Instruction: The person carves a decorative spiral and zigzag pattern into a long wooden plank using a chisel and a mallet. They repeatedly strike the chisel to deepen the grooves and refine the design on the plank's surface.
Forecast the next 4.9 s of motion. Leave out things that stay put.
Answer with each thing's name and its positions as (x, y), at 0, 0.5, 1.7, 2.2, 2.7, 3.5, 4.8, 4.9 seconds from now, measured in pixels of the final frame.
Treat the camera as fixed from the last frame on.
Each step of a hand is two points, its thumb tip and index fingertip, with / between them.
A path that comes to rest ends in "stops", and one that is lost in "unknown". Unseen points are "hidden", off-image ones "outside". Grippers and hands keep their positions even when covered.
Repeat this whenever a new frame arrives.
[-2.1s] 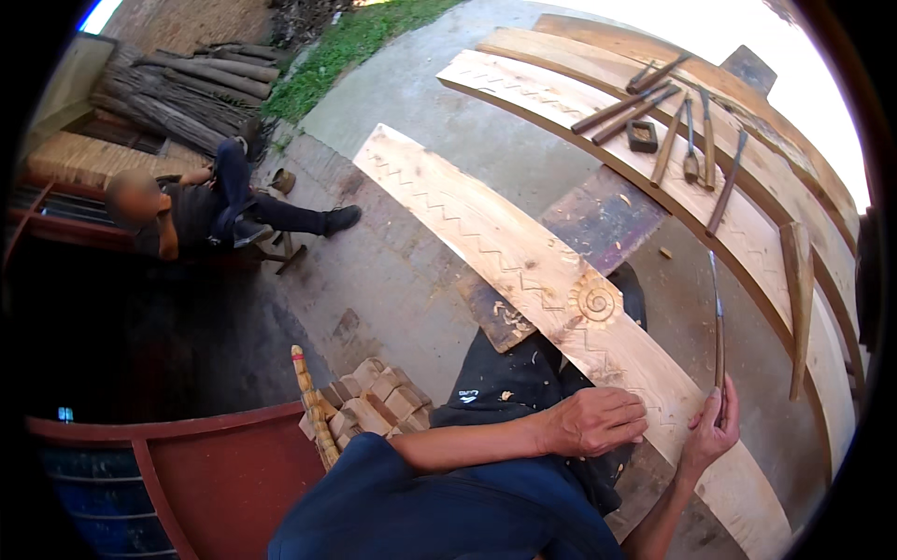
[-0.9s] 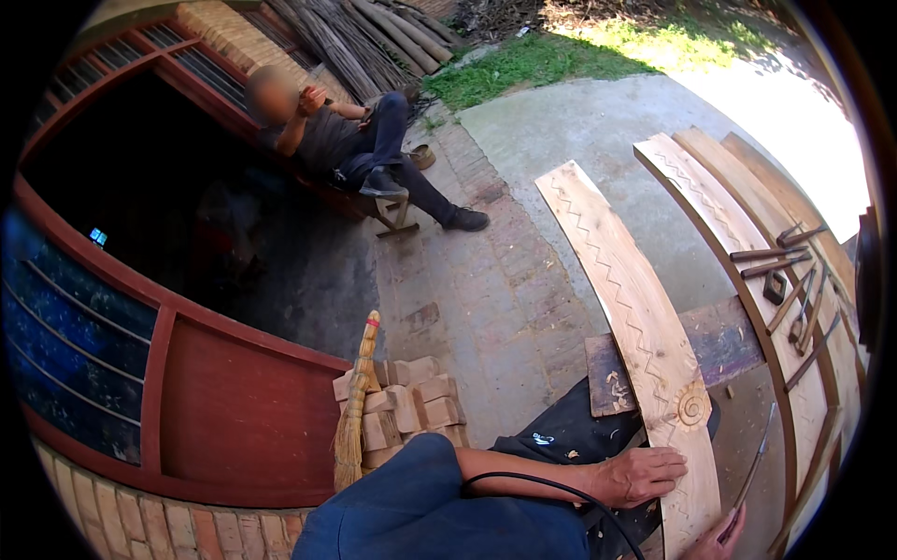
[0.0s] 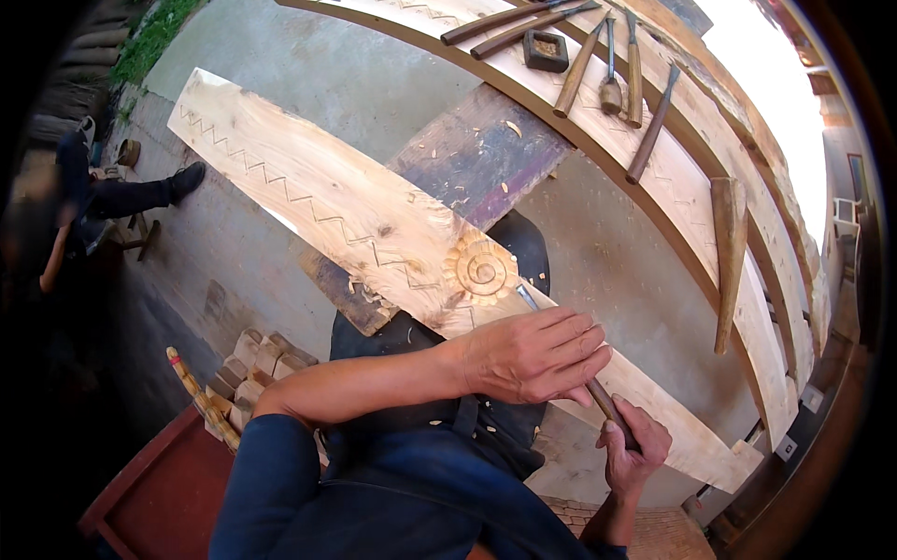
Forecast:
wooden-handled carving chisel: (577, 364) (566, 373) (562, 369) (565, 378) (564, 378) (559, 375) (568, 367) (569, 362)
left hand: (583, 396)/(602, 351) (580, 411)/(561, 374) (589, 399)/(557, 368) (578, 412)/(555, 379) (580, 413)/(557, 377) (578, 413)/(553, 378) (590, 405)/(565, 372) (592, 401)/(566, 368)
right hand: (606, 422)/(616, 397) (596, 432)/(605, 408) (601, 422)/(605, 400) (597, 433)/(604, 410) (599, 433)/(604, 409) (594, 425)/(599, 409) (606, 416)/(610, 401) (607, 411)/(612, 392)

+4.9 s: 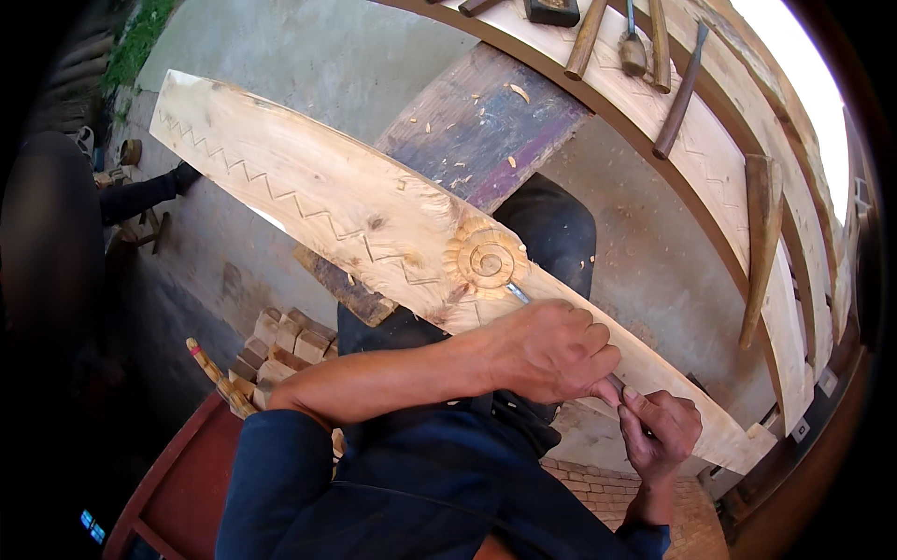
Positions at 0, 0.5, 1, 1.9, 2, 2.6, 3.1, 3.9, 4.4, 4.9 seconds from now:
wooden-handled carving chisel: (583, 354) (533, 412) (464, 379) (492, 350) (484, 352) (454, 315) (460, 309) (452, 300) (441, 287) (434, 311)
left hand: (605, 398)/(579, 363) (559, 439)/(526, 418) (489, 396)/(456, 381) (481, 384)/(472, 383) (478, 382)/(471, 379) (481, 358)/(474, 348) (480, 350)/(478, 342) (469, 361)/(466, 350) (460, 334)/(467, 319) (408, 305)/(397, 299)
right hand: (621, 406)/(626, 390) (569, 440)/(582, 428) (500, 400)/(510, 384) (494, 410)/(502, 408) (491, 406)/(496, 403) (477, 366)/(487, 352) (479, 360)/(487, 349) (481, 352)/(488, 346) (483, 342)/(491, 335) (597, 278)/(624, 241)

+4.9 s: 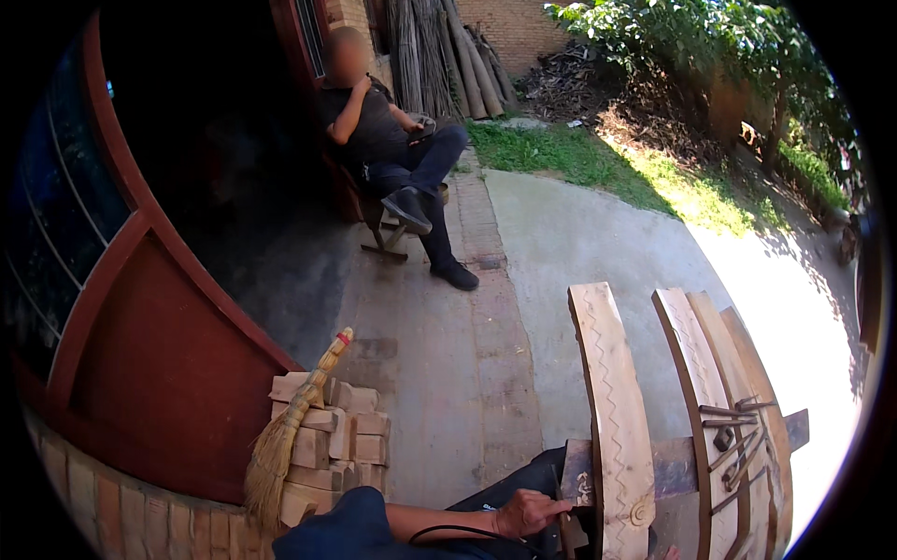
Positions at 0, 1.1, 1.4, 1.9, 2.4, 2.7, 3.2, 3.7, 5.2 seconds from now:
wooden-handled carving chisel: (565, 526) (533, 484) (576, 520) outside (740, 509) (744, 476) outside outside outside
left hand: (560, 513)/(569, 505) (539, 479)/(549, 472) (581, 518)/(589, 509) outside outside outside outside outside outside
right hand: (649, 556)/(671, 546) outside/(605, 559) outside outside (740, 539)/(748, 525) (750, 494)/(753, 483) outside outside outside

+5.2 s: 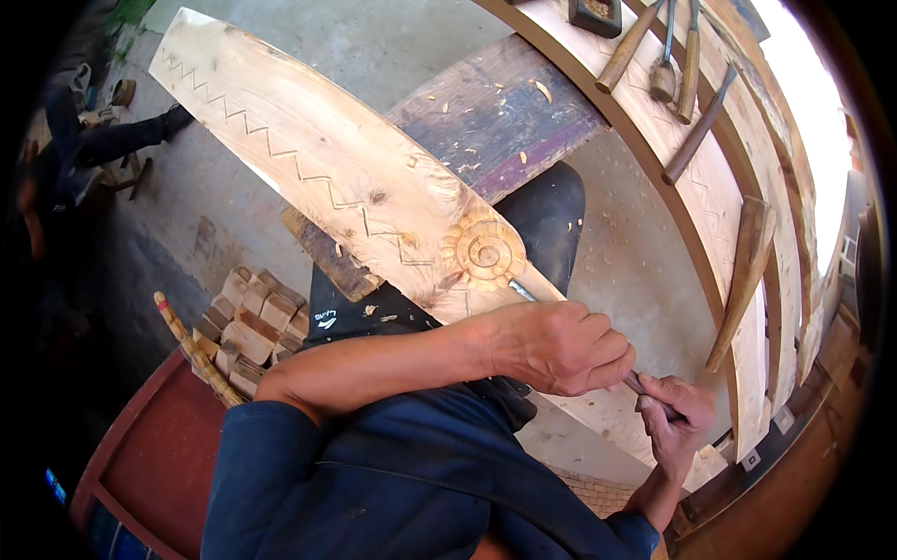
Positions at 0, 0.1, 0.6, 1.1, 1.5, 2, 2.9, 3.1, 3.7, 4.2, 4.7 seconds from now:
left hand: (604, 367)/(608, 346) (602, 369)/(615, 349) (599, 367)/(610, 347) (602, 373)/(614, 348) (611, 368)/(595, 344) (593, 380)/(593, 356) (599, 384)/(587, 354) (604, 385)/(589, 354) (595, 370)/(600, 354) (596, 369)/(597, 352) (605, 373)/(596, 352)
right hand: (635, 395)/(641, 375) (634, 401)/(641, 381) (631, 400)/(639, 378) (638, 400)/(645, 379) (634, 378)/(639, 359) (617, 402)/(623, 382) (619, 397)/(624, 377) (623, 394)/(628, 374) (623, 403)/(632, 382) (625, 400)/(633, 379) (630, 394)/(639, 374)

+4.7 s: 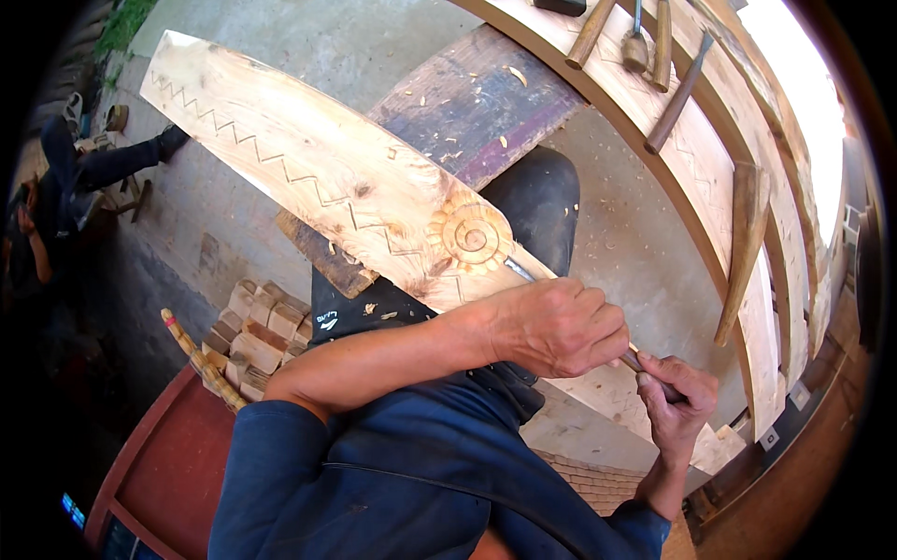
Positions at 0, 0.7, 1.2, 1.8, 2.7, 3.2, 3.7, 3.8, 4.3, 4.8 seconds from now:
wooden-handled carving chisel: (596, 333) (620, 319) (620, 302) (630, 291) (620, 274) (623, 306) (619, 305) (620, 305) (610, 279) (623, 287)
left hand: (608, 353)/(596, 331) (631, 336)/(647, 310) (635, 323)/(636, 297) (650, 316)/(647, 281) (652, 293)/(622, 282) (642, 332)/(640, 297) (644, 334)/(624, 307) (645, 335)/(620, 309) (649, 307)/(612, 294) (649, 309)/(648, 281)
right hand: (636, 374)/(643, 352) (659, 364)/(669, 340) (670, 340)/(672, 314) (683, 321)/(683, 295) (673, 293)/(671, 272) (669, 340)/(670, 317) (669, 341)/(669, 319) (669, 340)/(669, 319) (660, 307)/(659, 287) (674, 322)/(677, 294)

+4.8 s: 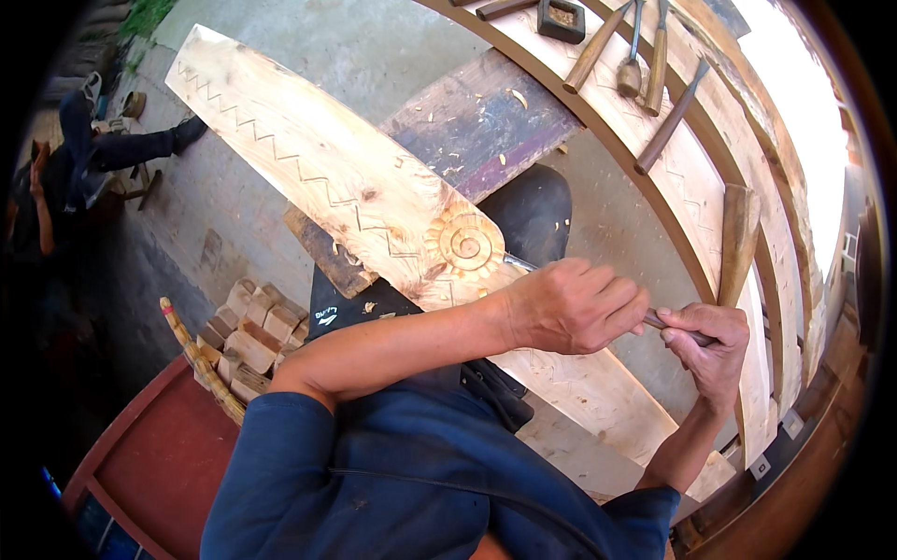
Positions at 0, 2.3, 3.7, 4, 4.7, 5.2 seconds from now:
wooden-handled carving chisel: (610, 301) (623, 287) (616, 257) (616, 254) (628, 285) (626, 277)
left hand: (634, 323)/(633, 295) (640, 298)/(647, 270) (639, 264)/(632, 242) (637, 257)/(624, 244) (642, 297)/(665, 266) (646, 296)/(651, 265)
right hand: (659, 337)/(662, 310) (676, 315)/(678, 288) (676, 264)/(671, 243) (670, 259)/(666, 239) (683, 311)/(686, 285) (680, 301)/(681, 274)

